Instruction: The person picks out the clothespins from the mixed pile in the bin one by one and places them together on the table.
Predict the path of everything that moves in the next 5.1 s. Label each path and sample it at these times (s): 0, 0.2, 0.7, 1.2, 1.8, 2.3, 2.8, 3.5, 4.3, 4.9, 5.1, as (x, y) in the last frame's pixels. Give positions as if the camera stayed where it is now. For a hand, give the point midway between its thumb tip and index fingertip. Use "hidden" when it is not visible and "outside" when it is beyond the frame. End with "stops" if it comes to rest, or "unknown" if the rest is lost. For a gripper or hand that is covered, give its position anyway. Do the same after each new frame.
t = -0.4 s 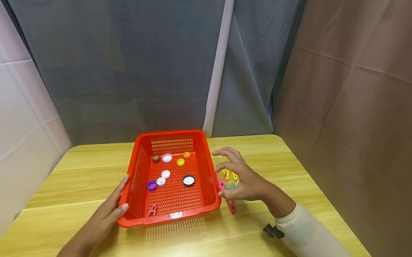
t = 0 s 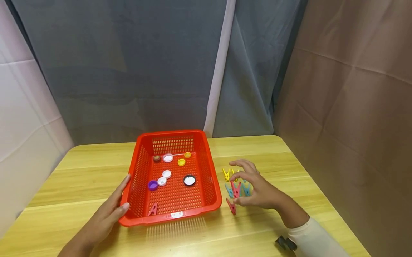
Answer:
pink clothespin: (236, 190) (240, 194) (242, 197) (242, 203) (241, 204) (240, 206) (240, 206) (240, 206) (240, 206) hidden hidden
right hand: (222, 192) (227, 196) (231, 199) (230, 204) (230, 206) (229, 205) (228, 202) (218, 184) (172, 189) (144, 207) (142, 207)

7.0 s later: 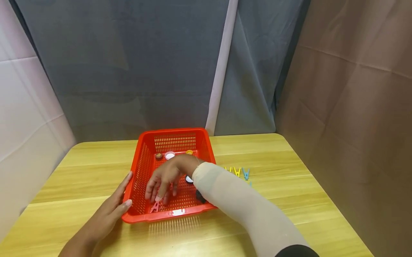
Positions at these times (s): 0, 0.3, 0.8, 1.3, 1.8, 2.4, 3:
right hand: (145, 200) (147, 203) (150, 201) (155, 199) (150, 202) (153, 205) (154, 200)

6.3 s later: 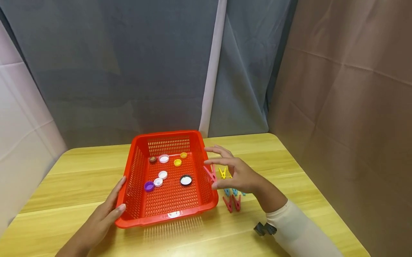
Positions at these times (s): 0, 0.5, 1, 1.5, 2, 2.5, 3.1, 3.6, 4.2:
pink clothespin: (210, 173) (233, 176) (246, 184) (250, 189) (248, 196) (248, 202) stops
right hand: (197, 174) (220, 175) (234, 183) (238, 187) (236, 195) (236, 198) (239, 203) stops

